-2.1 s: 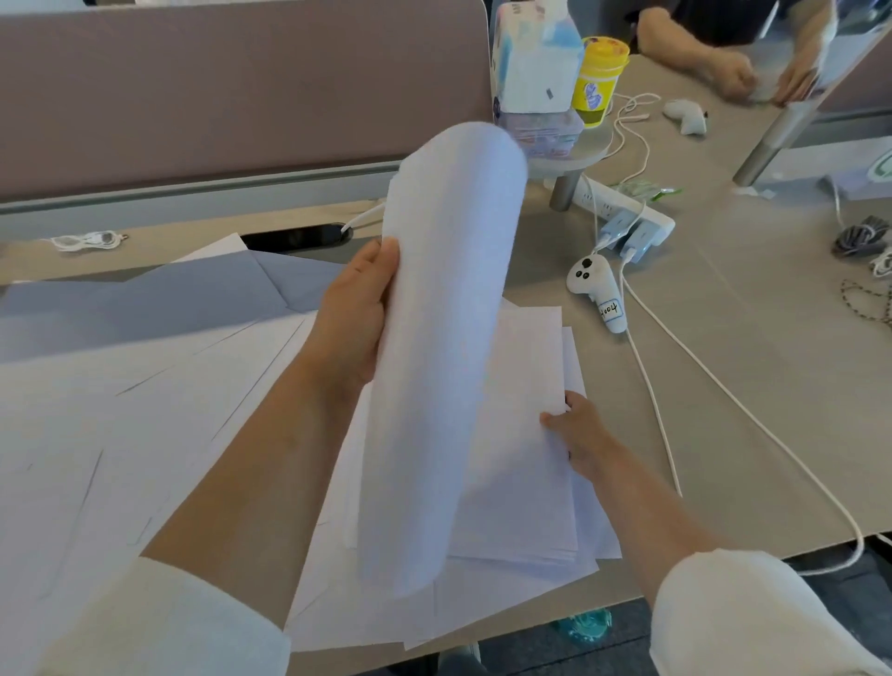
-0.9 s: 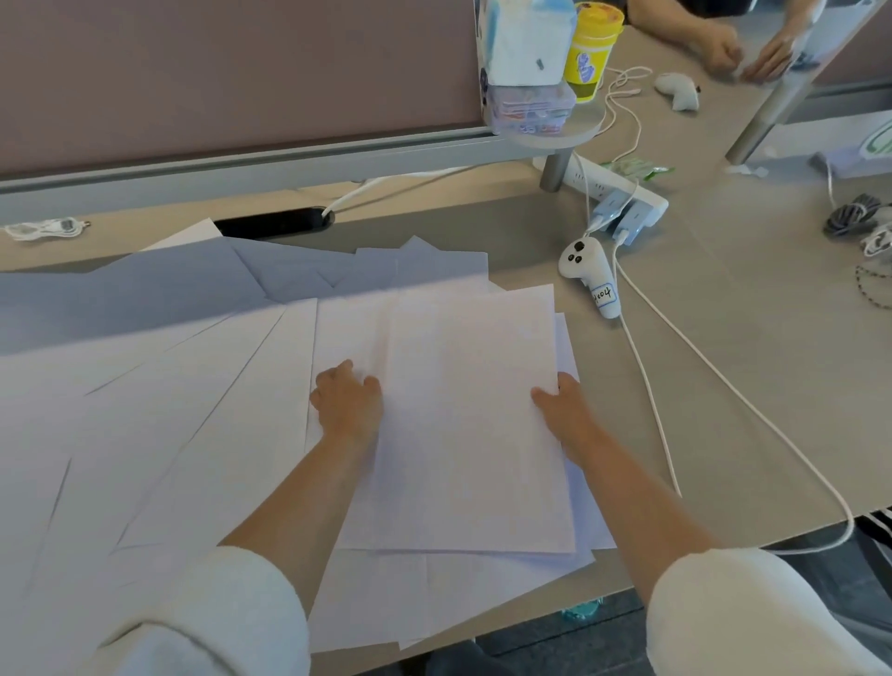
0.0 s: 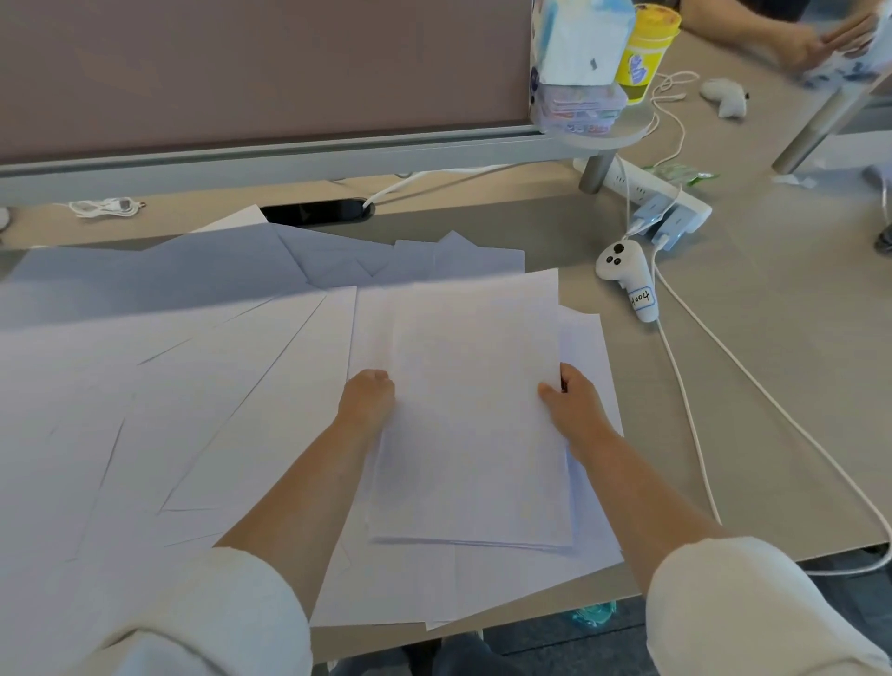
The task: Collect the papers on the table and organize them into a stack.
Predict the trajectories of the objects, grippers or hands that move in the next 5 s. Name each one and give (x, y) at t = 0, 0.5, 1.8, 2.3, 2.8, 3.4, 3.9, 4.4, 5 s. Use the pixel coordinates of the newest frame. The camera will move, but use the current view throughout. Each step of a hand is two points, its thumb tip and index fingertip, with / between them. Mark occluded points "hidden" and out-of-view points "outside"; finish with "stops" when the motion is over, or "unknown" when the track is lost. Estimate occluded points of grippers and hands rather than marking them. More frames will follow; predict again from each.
stack of white papers: (474, 414) (471, 415) (355, 404) (221, 365) (193, 289) (171, 291) (172, 288) (131, 306) (23, 334)
left hand: (382, 393)/(390, 391) (397, 393)/(396, 402) (275, 389)/(258, 356) (71, 427)/(75, 413) (5, 357)/(31, 364) (50, 337)/(73, 341) (89, 339)/(101, 346) (76, 392)/(53, 355) outside
right hand: (544, 384)/(536, 373) (542, 374)/(533, 369) (412, 375)/(402, 369) (277, 364)/(292, 338) (207, 319)/(226, 314) (211, 327)/(220, 321) (204, 320)/(200, 334) (173, 328)/(181, 303) (78, 331)/(90, 326)

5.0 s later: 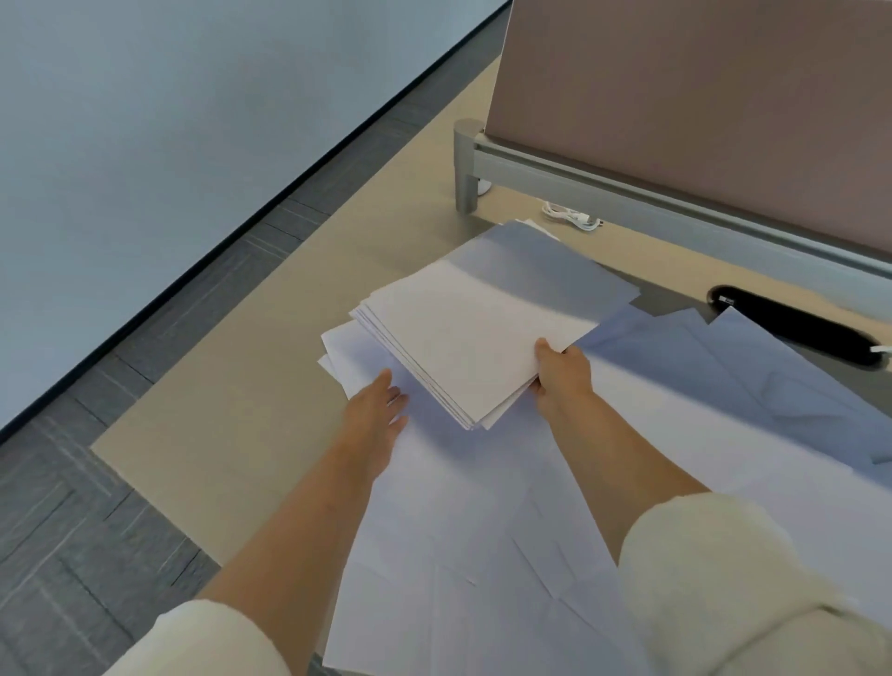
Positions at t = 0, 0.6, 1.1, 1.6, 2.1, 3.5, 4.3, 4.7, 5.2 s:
stack of white papers: (491, 318) (494, 317) (494, 320) (473, 398) (481, 432) (475, 423) (476, 417) (475, 409) (577, 426)
left hand: (392, 375)/(393, 376) (422, 371)/(420, 370) (432, 373)/(432, 361) (378, 418)/(334, 402) (408, 447)/(364, 403) (417, 497)/(364, 410) (417, 522)/(380, 415) (417, 520)/(383, 414) (448, 438)/(462, 383)
right hand: (534, 343)/(536, 337) (531, 364)/(534, 371) (527, 360)/(529, 363) (524, 420)/(536, 395) (538, 448)/(536, 441) (540, 408)/(559, 395) (525, 420)/(568, 408) (514, 441)/(526, 437) (617, 476)/(651, 443)

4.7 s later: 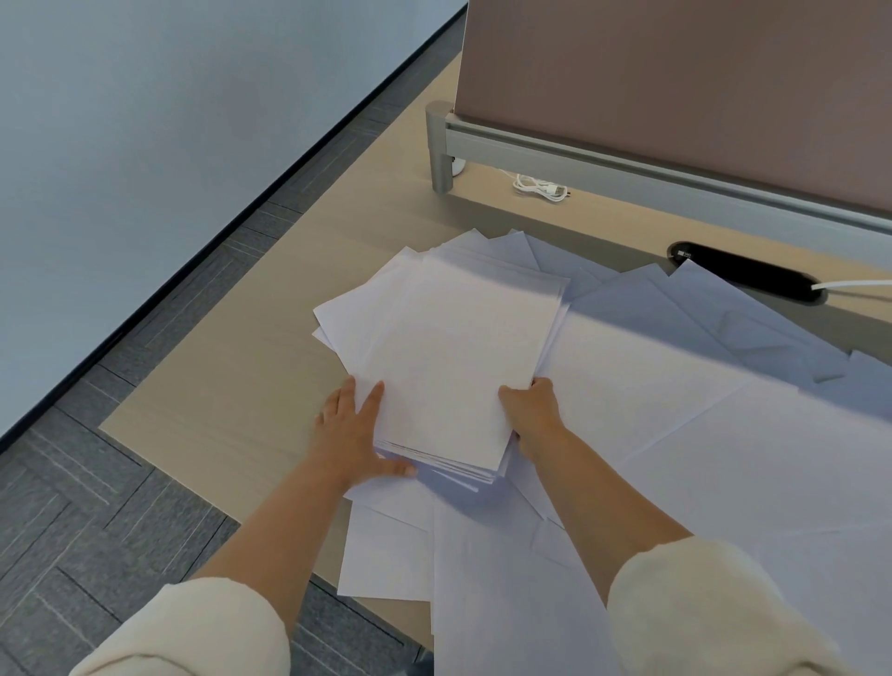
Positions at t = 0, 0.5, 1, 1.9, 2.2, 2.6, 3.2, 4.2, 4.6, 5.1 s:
stack of white papers: (463, 362) (555, 367) (587, 403) (588, 396) (614, 384) (604, 319) (447, 355) (451, 381) (485, 360) (569, 391)
left hand: (416, 465)/(377, 374) (439, 388)/(449, 338) (453, 369)/(444, 336) (501, 406)/(462, 347) (493, 376)/(461, 343) (493, 354)/(507, 356) (363, 377)/(365, 355) (375, 408)/(358, 383) (398, 373)/(372, 355) (468, 356)/(460, 332)
right hand: (500, 388)/(511, 387) (593, 407)/(621, 375) (614, 449)/(641, 434) (630, 410)/(642, 415) (665, 417)/(677, 390) (646, 310)/(650, 271) (511, 386)/(501, 369) (500, 389)/(522, 375) (533, 394)/(539, 368) (613, 417)/(624, 401)

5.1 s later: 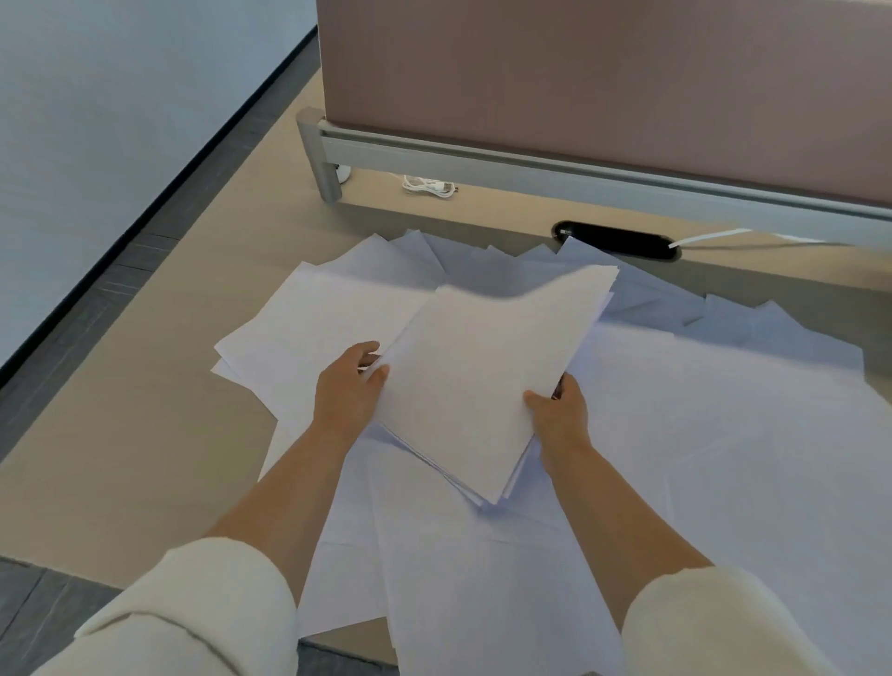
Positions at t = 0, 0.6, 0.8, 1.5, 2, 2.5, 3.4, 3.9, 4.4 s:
stack of white papers: (485, 376) (485, 376) (485, 376) (484, 381) (549, 392) (574, 415) (583, 402) (580, 423) (583, 428)
left hand: (383, 362)/(372, 340) (408, 405)/(376, 355) (408, 406)/(380, 357) (409, 408)/(382, 358) (482, 389)/(460, 371) (506, 406)/(479, 394) (514, 386)/(488, 385) (500, 414)/(485, 398) (498, 433)/(509, 428)
right hand: (528, 392)/(535, 376) (547, 384)/(552, 392) (542, 378)/(537, 382) (528, 401)/(532, 382) (617, 424)/(615, 393) (657, 418)/(644, 417) (655, 418)/(646, 389) (655, 419)/(640, 393) (649, 409)/(644, 396)

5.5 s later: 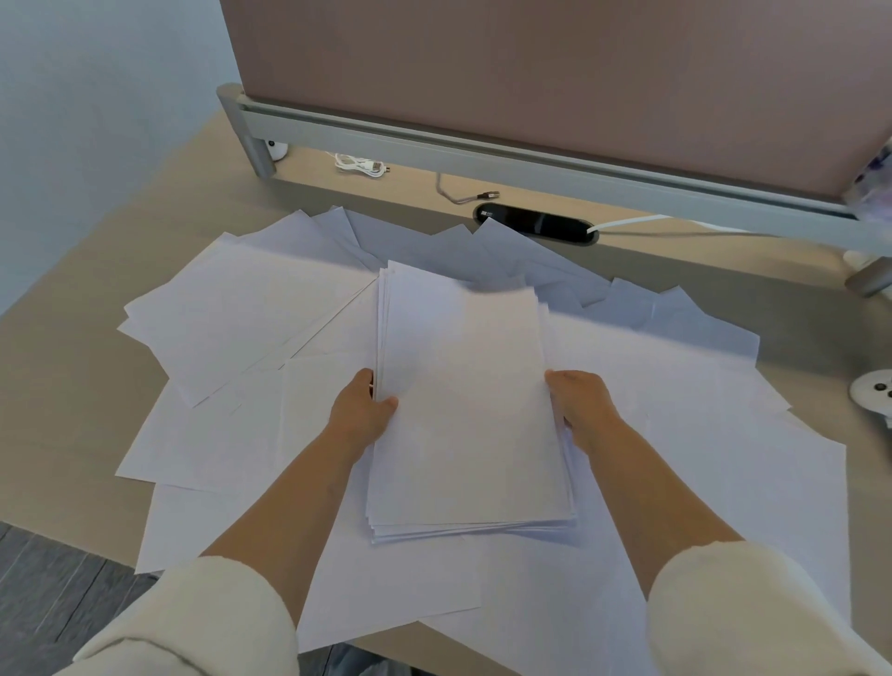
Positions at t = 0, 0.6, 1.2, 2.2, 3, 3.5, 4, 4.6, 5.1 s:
stack of white papers: (467, 401) (477, 409) (463, 409) (384, 473) (375, 486) (371, 482) (378, 483) (344, 496) (337, 495)
left hand: (395, 394)/(383, 391) (410, 395)/(388, 385) (368, 374)/(383, 387) (279, 455)/(290, 447) (272, 445)/(253, 426) (266, 465)/(249, 447) (293, 454)/(268, 444) (251, 484)/(242, 490) (265, 478)/(262, 473)
right hand: (544, 381)/(549, 394) (537, 370)/(542, 367) (517, 388)/(513, 369) (443, 407)/(449, 404) (447, 402)/(467, 385) (431, 435)/(448, 412) (440, 433)/(455, 408) (418, 419)/(431, 408) (429, 432)/(434, 408)

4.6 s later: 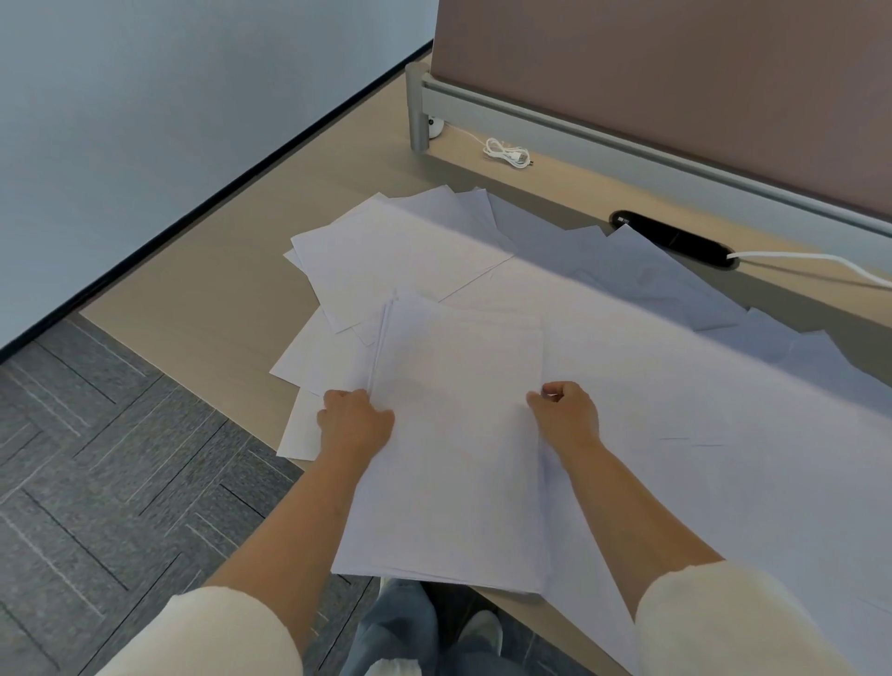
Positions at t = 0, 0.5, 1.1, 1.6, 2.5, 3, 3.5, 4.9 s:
stack of white papers: (453, 443) (449, 440) (457, 347) (572, 381) (636, 334) (608, 370) (603, 367) (586, 370)
left hand: (379, 409)/(367, 413) (396, 406)/(393, 401) (447, 296)/(464, 275) (538, 332)/(512, 284) (454, 295)/(467, 320) (483, 327)/(481, 349) (517, 365)/(513, 361) (460, 393)/(452, 384)
right hand: (535, 392)/(545, 387) (541, 407)/(546, 387) (543, 371)/(544, 408) (665, 352)/(623, 352) (651, 384)/(667, 364) (608, 408)/(613, 406) (597, 415)/(586, 427) (646, 410)/(656, 382)

